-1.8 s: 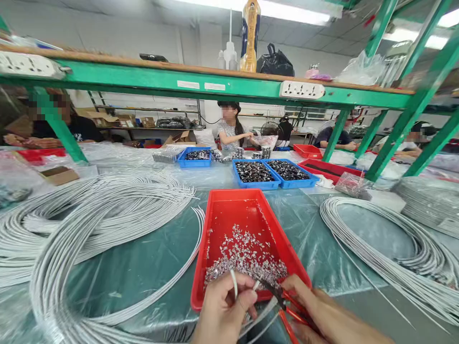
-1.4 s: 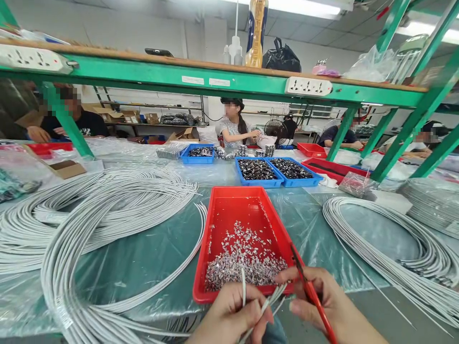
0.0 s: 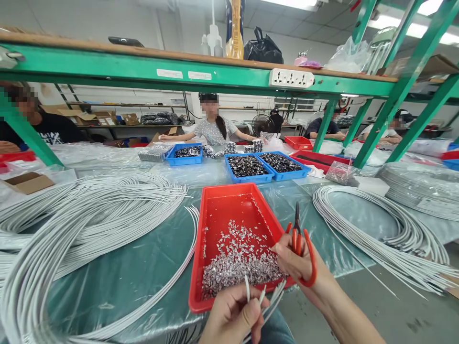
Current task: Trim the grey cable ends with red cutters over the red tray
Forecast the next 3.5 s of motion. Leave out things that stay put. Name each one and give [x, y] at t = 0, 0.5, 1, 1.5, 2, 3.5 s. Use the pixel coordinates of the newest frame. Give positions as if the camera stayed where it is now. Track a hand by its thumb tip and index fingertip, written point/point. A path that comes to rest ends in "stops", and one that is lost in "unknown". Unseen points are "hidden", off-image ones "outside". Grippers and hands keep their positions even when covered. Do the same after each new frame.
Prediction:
red-handled cutters: [298, 244] [281, 225] [265, 244] [272, 267] [271, 281] [284, 233]
bunch of grey cables: [258, 301] [245, 289] [239, 268] [240, 268] [242, 270] [255, 297]
left hand: [260, 298]/[268, 304] [244, 281]/[255, 271] [241, 262]/[243, 266] [242, 263]/[244, 265] [247, 268]/[247, 267] [260, 271]/[263, 287]
right hand: [276, 240]/[284, 259] [273, 239]/[272, 216] [267, 251]/[261, 244] [282, 297]/[264, 253] [284, 299]/[264, 263] [268, 230]/[273, 251]

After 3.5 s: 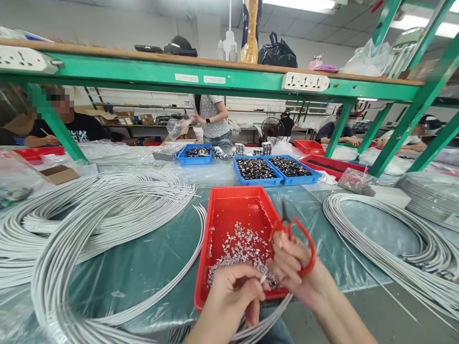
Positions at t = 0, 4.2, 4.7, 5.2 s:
red-handled cutters: [293, 239] hidden hidden [284, 262]
bunch of grey cables: [261, 301] [247, 292] [239, 285] [251, 286]
left hand: [267, 275]/[269, 292] [274, 295]/[267, 300] [252, 301]/[256, 323] unknown

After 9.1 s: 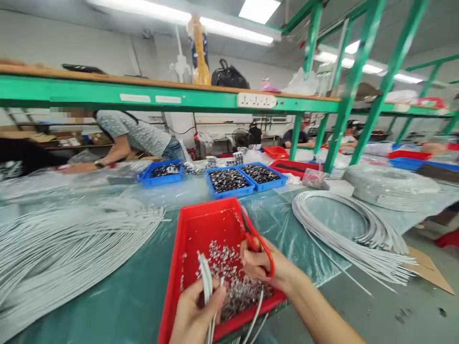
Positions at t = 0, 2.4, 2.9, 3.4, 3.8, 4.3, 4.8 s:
red-handled cutters: [253, 242] hidden [285, 322] [262, 297] [276, 307] [261, 310] [281, 251]
bunch of grey cables: [209, 291] [219, 334] outside outside [228, 318] [222, 319] [216, 327]
left hand: [227, 289]/[225, 291] [246, 325]/[245, 325] outside outside [251, 312]/[253, 328] [232, 317]/[245, 334] [227, 325]/[241, 337]

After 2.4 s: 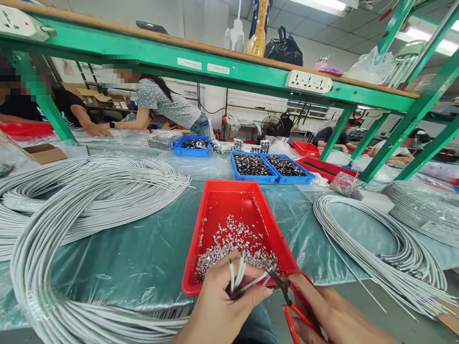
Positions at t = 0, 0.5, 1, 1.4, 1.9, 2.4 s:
red-handled cutters: hidden [300, 295] [287, 267] [298, 279] [285, 275] [315, 233]
bunch of grey cables: [240, 281] [240, 288] [253, 292] [248, 273] [246, 270] [237, 275]
left hand: [265, 283]/[264, 282] [253, 292]/[250, 308] [271, 308]/[273, 326] [272, 275]/[268, 288] [257, 272]/[263, 289] [251, 276]/[257, 291]

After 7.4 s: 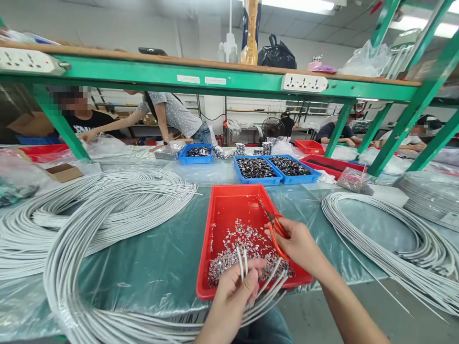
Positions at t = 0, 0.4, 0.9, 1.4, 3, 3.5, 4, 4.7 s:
red-handled cutters: [275, 227] [307, 279] [293, 285] [286, 296] hidden hidden [297, 306] [314, 276]
bunch of grey cables: [247, 273] [252, 282] [252, 281] [252, 283] [264, 288] [268, 289] [267, 295] [266, 309]
left hand: [259, 266]/[264, 262] [253, 266]/[258, 271] [264, 270]/[259, 280] [259, 271]/[258, 282] [269, 280]/[274, 282] [267, 282]/[271, 294] [268, 285]/[269, 292] [278, 294]/[280, 309]
right hand: [265, 232]/[277, 238] [301, 289]/[289, 253] [306, 340]/[285, 265] [302, 335]/[277, 283] unknown

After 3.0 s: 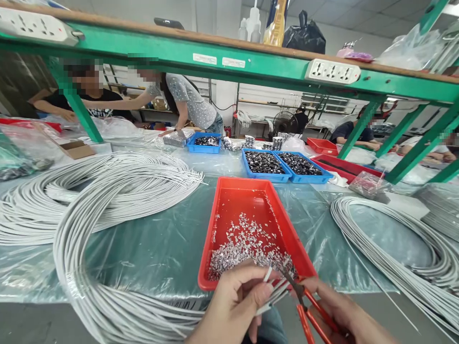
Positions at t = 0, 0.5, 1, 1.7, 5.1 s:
red-handled cutters: hidden hidden [302, 312] [330, 288] [314, 327]
bunch of grey cables: [270, 291] [273, 292] [273, 300] [272, 315] [271, 304]
left hand: [277, 284]/[281, 286] [273, 285]/[276, 298] [275, 289]/[276, 296] [287, 301]/[287, 316] [277, 312]/[275, 336]

